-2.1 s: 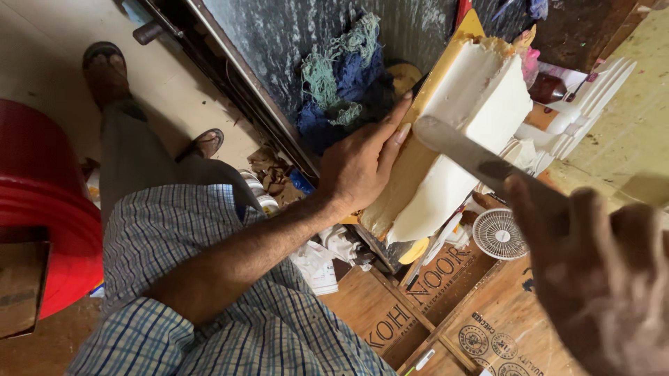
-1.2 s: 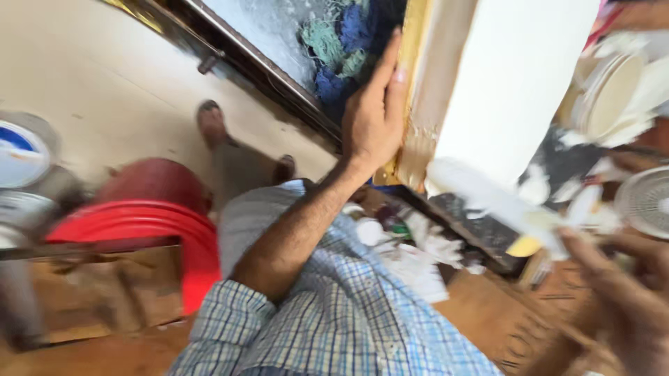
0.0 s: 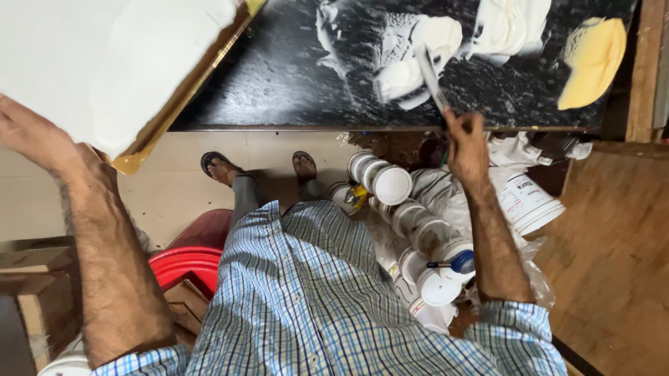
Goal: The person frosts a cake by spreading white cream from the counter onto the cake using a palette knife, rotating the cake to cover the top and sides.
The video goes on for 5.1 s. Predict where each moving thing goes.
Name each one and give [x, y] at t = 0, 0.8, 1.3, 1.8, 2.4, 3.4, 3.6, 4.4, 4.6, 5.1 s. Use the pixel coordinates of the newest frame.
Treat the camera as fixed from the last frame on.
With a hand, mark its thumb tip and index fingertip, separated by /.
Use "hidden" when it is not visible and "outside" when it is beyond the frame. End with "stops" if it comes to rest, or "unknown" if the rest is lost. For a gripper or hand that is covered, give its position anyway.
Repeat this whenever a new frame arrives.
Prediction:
white frosted rectangular cake on gold board: [115, 57] outside outside outside [291, 2] [135, 31] [142, 37] [265, 41] [310, 29] [330, 36]
palette knife with blue handle: [443, 108] [212, 60] [185, 47] [113, 92] [261, 134] [426, 98] [400, 106] [463, 160] [466, 110] [160, 8]
left hand: [3, 102]/[21, 79] [142, 120]/[167, 91] [158, 106]/[182, 70] [102, 98]/[178, 58] [99, 113]/[164, 52] [98, 123]/[98, 77] [99, 117]/[104, 68] [111, 96]/[144, 55] [147, 93]/[193, 59] [154, 80]/[204, 32]
right hand: [448, 134]/[443, 112] [237, 97]/[205, 50] [190, 77]/[180, 54] [94, 114]/[92, 90] [282, 154]/[260, 144] [430, 110]/[431, 94] [409, 113]/[417, 111] [468, 166]/[465, 142] [480, 142]/[470, 98] [209, 55]/[164, 38]

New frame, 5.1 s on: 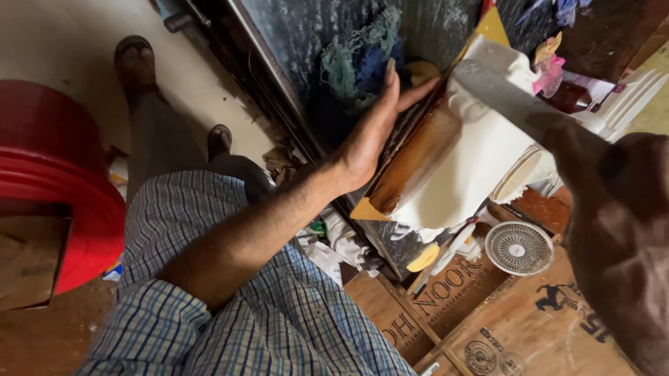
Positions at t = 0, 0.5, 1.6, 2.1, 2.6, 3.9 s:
white frosted rectangular cake on gold board: [455, 141] [446, 125] [341, 76] outside [310, 24] [475, 154]
palette knife with blue handle: [549, 125] [523, 91] [417, 239] [421, 220] [428, 204] [510, 182]
left hand: [383, 85]/[429, 82] [379, 78]/[420, 74] [260, 42]/[253, 38] [124, 52]/[100, 32] [226, 138]/[211, 128] [385, 157]/[394, 147]
right hand: [578, 196]/[543, 148] [514, 162]/[486, 121] [417, 254]/[419, 243] [413, 225]/[418, 216] [421, 220]/[427, 205] [543, 227]/[515, 190]

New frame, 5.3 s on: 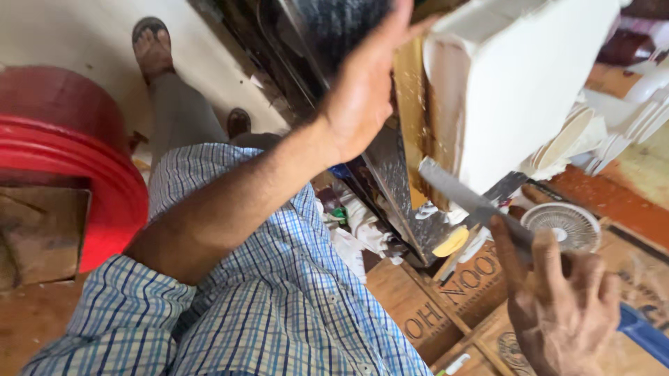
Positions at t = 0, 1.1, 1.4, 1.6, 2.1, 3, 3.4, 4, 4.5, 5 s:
white frosted rectangular cake on gold board: [507, 94] outside outside outside outside outside outside [426, 28] [474, 98] [474, 84]
palette knife with blue handle: [517, 232] [476, 205] [446, 197] [418, 182] [438, 181] [452, 183] [407, 199] [579, 210] [598, 51] outside
left hand: [387, 19]/[426, 17] [315, 59]/outside [304, 60]/outside [318, 46]/outside [341, 18]/outside outside outside [346, 51]/outside [403, 79]/[407, 27] [407, 69]/[412, 11]
right hand: [528, 251]/[501, 222] [466, 217]/[478, 206] [441, 209]/[451, 198] [414, 197]/[429, 185] [410, 186]/[438, 174] [443, 197]/[452, 185] [414, 210]/[408, 197] [585, 234]/[581, 205] [626, 113]/[606, 62] [587, 103]/[547, 58]

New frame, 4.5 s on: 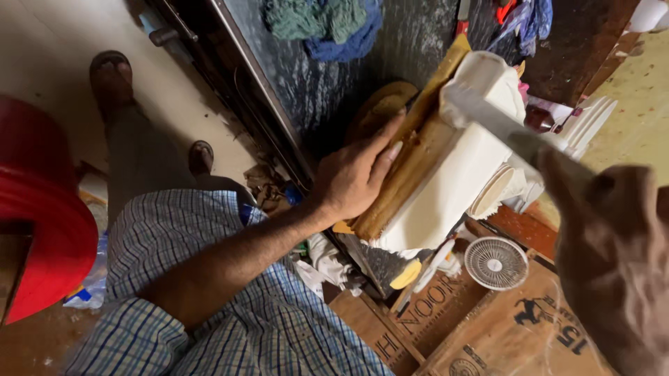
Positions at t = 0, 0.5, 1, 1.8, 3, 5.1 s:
white frosted rectangular cake on gold board: [444, 157] [444, 131] [464, 141] [345, 53] [376, 127] [418, 97]
palette knife with blue handle: [544, 155] [534, 108] [475, 265] [412, 213] [389, 248] hidden
left hand: [392, 152]/[396, 111] [395, 141]/[400, 98] [394, 143]/[402, 104] [290, 116]/[263, 62] [297, 143]/[286, 98] [309, 97]/[313, 79]
right hand: [564, 203]/[549, 165] [537, 194]/[508, 156] [495, 287]/[460, 253] [406, 223]/[414, 214] [395, 252]/[392, 239] unknown

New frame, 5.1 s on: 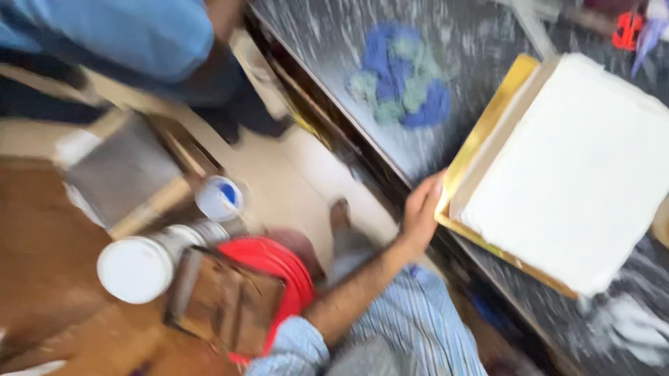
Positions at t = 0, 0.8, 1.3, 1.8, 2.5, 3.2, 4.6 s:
white frosted rectangular cake on gold board: [565, 172] [404, 87] [409, 88] [419, 152] [535, 200] [507, 198] [497, 200]
palette knife with blue handle: hidden [611, 296] [530, 296] [523, 336] [553, 284] [514, 272] hidden
left hand: [433, 178]/[440, 164] [327, 160]/[323, 144] [326, 161]/[324, 145] [336, 189]/[351, 166] [420, 203]/[467, 210] [420, 199]/[473, 211] [450, 218]/[439, 193]

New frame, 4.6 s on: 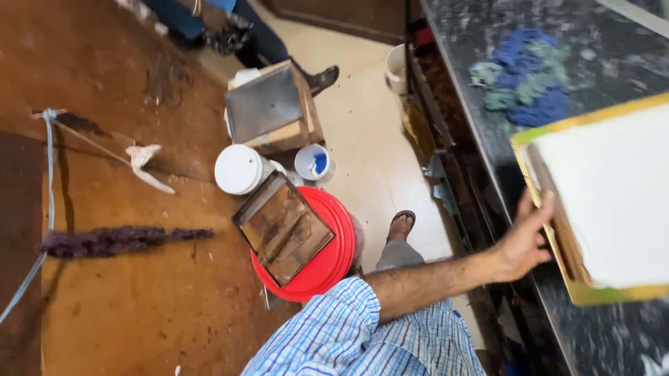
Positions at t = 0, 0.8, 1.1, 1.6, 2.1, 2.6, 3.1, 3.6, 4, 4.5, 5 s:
white frosted rectangular cake on gold board: [612, 198] [653, 169] [483, 98] [534, 118] [535, 103] [535, 132] [549, 169] [645, 232] [649, 257] [643, 258] outside
palette knife with blue handle: hidden hidden outside outside [546, 345] [617, 364] outside outside outside outside outside
left hand: [544, 198]/[534, 182] [545, 192]/[528, 178] [445, 126]/[447, 105] [440, 133]/[454, 112] [458, 124]/[475, 107] [434, 130]/[461, 112] [478, 129]/[502, 108] [536, 156]/[581, 158] [545, 166]/[614, 190] [543, 179]/[604, 202] [561, 179]/[626, 202]
right hand: [585, 354]/[627, 336] [587, 335]/[612, 323] outside/[614, 375] outside [546, 357]/[567, 344] outside/[618, 372] outside outside outside outside/[653, 265] outside/[618, 370]

